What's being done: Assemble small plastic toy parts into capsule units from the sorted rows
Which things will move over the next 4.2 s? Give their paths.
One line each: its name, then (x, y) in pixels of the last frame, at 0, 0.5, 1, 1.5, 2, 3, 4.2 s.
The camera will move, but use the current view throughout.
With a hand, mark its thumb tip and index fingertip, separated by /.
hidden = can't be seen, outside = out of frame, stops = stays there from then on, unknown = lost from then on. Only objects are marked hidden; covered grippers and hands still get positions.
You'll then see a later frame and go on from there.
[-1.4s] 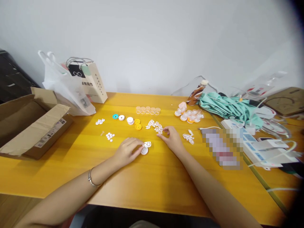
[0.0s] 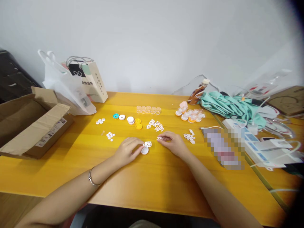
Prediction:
white round base with orange underside: (145, 151) (145, 151) (145, 151) (144, 150) (146, 149) (146, 149) (143, 141)
second white perforated plastic plate: (160, 139) (150, 146) (150, 147) (153, 144) (149, 144) hidden hidden
left hand: (142, 147)/(144, 145) (143, 149)/(145, 147) (143, 150)/(146, 149) (147, 158)/(147, 144) (148, 153)/(149, 143) (148, 154)/(149, 143) (147, 145)/(144, 138)
right hand: (159, 139)/(158, 138) (149, 149)/(147, 144) (148, 151)/(149, 146) (151, 147)/(153, 143) (150, 146)/(148, 142) (151, 150)/(145, 150) (160, 116)/(163, 113)

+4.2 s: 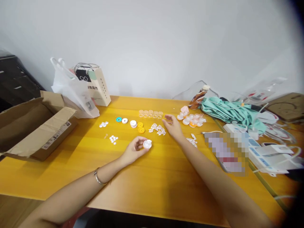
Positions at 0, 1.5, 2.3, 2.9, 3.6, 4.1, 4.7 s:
white round base with orange underside: (147, 145) (149, 149) (150, 147) (151, 148) (150, 151) stops
clear plastic capsule dome: (163, 117) (152, 145) (149, 145) (147, 148) (147, 148) (147, 144) (147, 145)
left hand: (150, 149)/(147, 142) (150, 152)/(148, 140) (149, 153)/(145, 133) (145, 152)/(148, 142) (145, 150)/(150, 144) (146, 147)/(144, 136) (148, 148)/(148, 139)
right hand: (163, 121)/(165, 117) (153, 148)/(153, 141) (154, 147)/(148, 141) (151, 152)/(150, 143) (152, 149)/(147, 148) (151, 149)/(149, 146) (151, 150)/(148, 146)

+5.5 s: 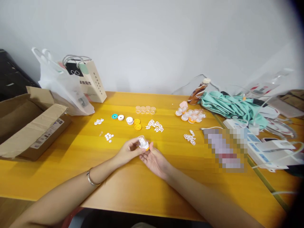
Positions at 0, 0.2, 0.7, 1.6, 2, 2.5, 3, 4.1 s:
white round base with orange underside: (145, 146) (143, 144) (143, 145) (145, 147) (176, 123) (180, 117) stops
clear plastic capsule dome: (142, 141) (140, 140) (141, 140) (146, 141) (171, 123) hidden hidden hidden
left hand: (146, 149)/(147, 142) (144, 148)/(143, 142) (144, 148)/(144, 144) (147, 153)/(151, 141) (146, 157)/(150, 143) (146, 157)/(149, 143) (146, 157)/(149, 144) (93, 123)/(92, 120)
right hand: (150, 142)/(143, 142) (146, 146)/(142, 144) (146, 148)/(142, 145) (144, 147)/(146, 144) (171, 123)/(173, 120) (177, 117)/(183, 115) (171, 128)/(172, 123) (150, 166)/(142, 155)

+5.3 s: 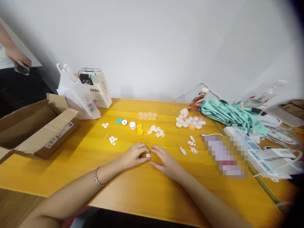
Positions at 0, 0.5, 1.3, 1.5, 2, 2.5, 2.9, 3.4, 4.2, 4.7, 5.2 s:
teal plastic disc: (119, 121) (119, 121) (147, 148) (148, 153) stops
thin metal pin: hidden hidden hidden hidden hidden hidden hidden hidden (112, 130) (148, 151) (148, 151)
left hand: (150, 158)/(150, 155) (120, 123)/(121, 118) (147, 154)/(152, 146) (149, 158)/(154, 151) (148, 158)/(151, 148) (149, 157)/(150, 147) (146, 155)/(149, 143) (101, 137)/(100, 137) (112, 130)/(111, 131) (147, 152)/(148, 152) (147, 154)/(149, 152)
right hand: (152, 162)/(149, 152) (153, 162)/(150, 152) (153, 163)/(150, 151) (152, 162)/(149, 150) (153, 162)/(149, 148) (151, 158)/(149, 151) (150, 156)/(149, 150) (150, 159)/(149, 147) stops

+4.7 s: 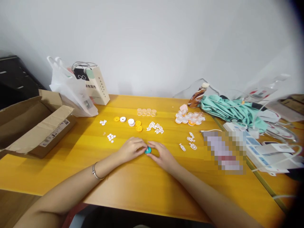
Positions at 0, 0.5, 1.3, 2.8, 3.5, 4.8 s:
left hand: (146, 149)/(148, 149) (146, 151)/(148, 149) (144, 151)/(147, 151) (144, 152)/(147, 151) (144, 153)/(148, 149) (114, 134)/(114, 138)
right hand: (149, 154)/(148, 143) (149, 154)/(147, 142) (150, 151)/(148, 147) (150, 151)/(146, 150) (150, 152)/(147, 150) (150, 152)/(148, 144)

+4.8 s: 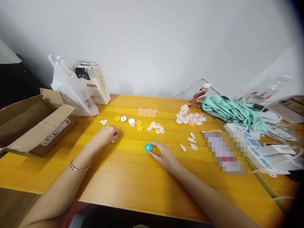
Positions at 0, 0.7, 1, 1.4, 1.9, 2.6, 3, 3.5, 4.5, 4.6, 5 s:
tiny white gear: (116, 136) (147, 147) (147, 148) (147, 148) (147, 149) (147, 148) (147, 148) (147, 148) hidden hidden hidden
second tiny white gear: hidden hidden hidden hidden hidden hidden hidden (114, 137) (149, 153) (150, 152) (151, 147)
left hand: (115, 134)/(115, 138) (145, 150)/(147, 149) (142, 151)/(145, 149) (143, 151)/(147, 150) (143, 152)/(147, 150) (111, 141)/(112, 141) (116, 140)/(115, 140) (115, 139)/(115, 141) (147, 156)/(149, 155) (147, 155)/(149, 152) (144, 153)/(148, 149)
right hand: (151, 152)/(149, 144) (150, 152)/(148, 145) (150, 152)/(147, 146) (150, 152)/(146, 149) (150, 152)/(146, 149) (150, 153)/(149, 144) (151, 152)/(149, 145) (152, 151)/(150, 145) (151, 156)/(147, 153) (152, 155)/(148, 153) (154, 149)/(150, 147)

